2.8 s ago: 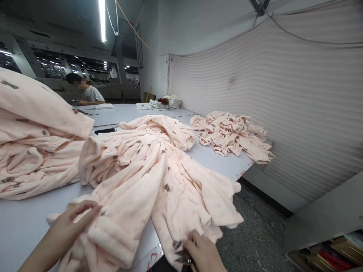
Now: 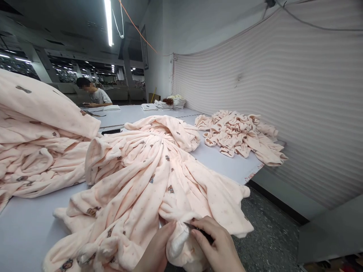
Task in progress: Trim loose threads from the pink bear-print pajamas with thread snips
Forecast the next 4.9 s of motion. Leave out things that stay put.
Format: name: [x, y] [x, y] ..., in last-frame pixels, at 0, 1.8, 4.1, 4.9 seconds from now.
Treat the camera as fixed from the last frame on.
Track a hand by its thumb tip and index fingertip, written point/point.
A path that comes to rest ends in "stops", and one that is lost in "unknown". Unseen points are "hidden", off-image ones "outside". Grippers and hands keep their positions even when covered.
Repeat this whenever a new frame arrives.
black thread snips: [200, 230] [218, 234] [255, 197] [245, 217]
tied bundle of pink bear-print pajamas: [147, 181] [150, 181] [149, 168] [159, 162]
left hand: [177, 220]/[189, 218] [195, 250]/[196, 240] [186, 234]/[195, 227] [216, 206]/[214, 202]
right hand: [196, 230]/[190, 226] [212, 230]/[206, 229] [249, 192]/[248, 192] [239, 218]/[234, 207]

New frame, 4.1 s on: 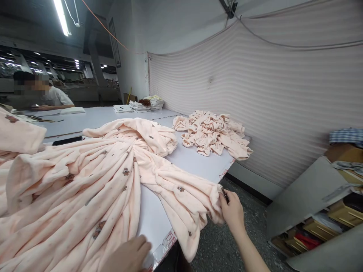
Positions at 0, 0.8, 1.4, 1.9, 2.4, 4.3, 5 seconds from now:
black thread snips: [225, 196] [212, 224] [212, 209] [221, 223] hidden [179, 243] [188, 244]
tied bundle of pink bear-print pajamas: [108, 185] [114, 178] [107, 181] [104, 182] stops
left hand: [154, 258]/[165, 245] [184, 217]/[183, 212] [177, 228]/[181, 220] [188, 228]/[187, 209] [181, 211]/[188, 204] [156, 216]/[152, 213] [153, 225]/[159, 223]
right hand: [219, 192]/[220, 190] [206, 227]/[202, 215] [204, 207]/[201, 209] [205, 220]/[203, 223] unknown

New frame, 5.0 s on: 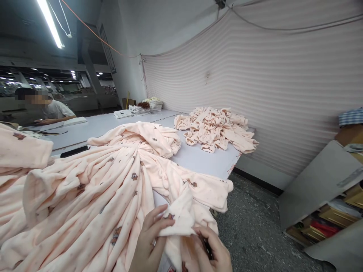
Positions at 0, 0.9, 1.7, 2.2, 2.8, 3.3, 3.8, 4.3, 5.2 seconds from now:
black thread snips: [205, 244] [220, 231] [220, 217] [199, 231] [206, 244] [210, 229] [238, 193] [222, 224] outside
tied bundle of pink bear-print pajamas: [113, 189] [126, 181] [126, 184] [117, 191] [120, 187] [125, 182] [128, 175] [124, 183] [105, 208]
left hand: [168, 229]/[174, 226] [158, 209]/[160, 204] [172, 221]/[170, 218] [178, 225]/[179, 218] [173, 239]/[173, 245] [172, 237]/[169, 249] [202, 223]/[202, 214] [199, 238]/[197, 242] outside
right hand: [193, 234]/[190, 232] [210, 224]/[210, 227] [211, 213]/[209, 214] [192, 233]/[188, 224] [202, 240]/[200, 240] [205, 226]/[202, 223] [226, 189]/[225, 188] [218, 228]/[214, 219] outside

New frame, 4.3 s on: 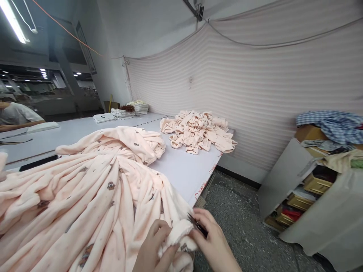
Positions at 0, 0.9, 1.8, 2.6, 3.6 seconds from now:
black thread snips: [199, 225] outside outside outside [157, 260]
tied bundle of pink bear-print pajamas: [94, 195] [65, 227] [48, 244] [52, 236] [34, 253]
left hand: [174, 243]/[173, 247] outside outside/[132, 257] outside outside
right hand: [195, 229]/[192, 221] outside [182, 271]/[192, 267] outside [147, 270]/[145, 260]

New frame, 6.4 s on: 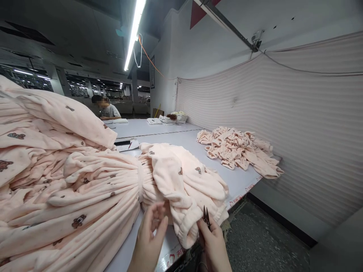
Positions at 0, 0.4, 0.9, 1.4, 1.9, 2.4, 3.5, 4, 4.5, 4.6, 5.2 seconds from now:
black thread snips: [206, 219] [209, 229] [195, 230] [200, 217] [197, 227] [214, 211] [195, 201] [208, 192] [204, 211] [206, 214] [206, 217]
tied bundle of pink bear-print pajamas: [135, 193] [134, 193] [134, 191] [135, 189] [139, 187] [138, 186] [138, 186] [136, 184] stops
left hand: [171, 218]/[165, 206] [178, 234]/[180, 219] [176, 236]/[180, 219] [183, 222]/[190, 224] [183, 218]/[189, 217] unknown
right hand: [198, 216]/[193, 210] [206, 234]/[203, 220] [195, 231]/[191, 221] [200, 220]/[200, 219] [196, 229]/[191, 221] [214, 213]/[210, 203] [187, 198]/[185, 201] [196, 189]/[193, 191] [204, 213]/[202, 201] [206, 215]/[202, 197] unknown

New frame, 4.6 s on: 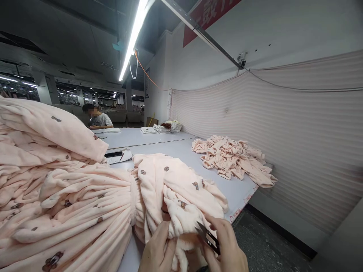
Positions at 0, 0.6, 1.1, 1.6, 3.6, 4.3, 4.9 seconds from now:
black thread snips: [209, 238] [209, 242] [209, 246] [200, 234] [233, 233] [227, 242] [208, 250]
tied bundle of pink bear-print pajamas: [128, 206] [128, 206] [129, 208] [129, 206] [131, 208] [130, 212] [128, 214]
left hand: [175, 235]/[180, 229] [175, 236]/[179, 226] [186, 228]/[186, 242] [177, 226]/[177, 222] unknown

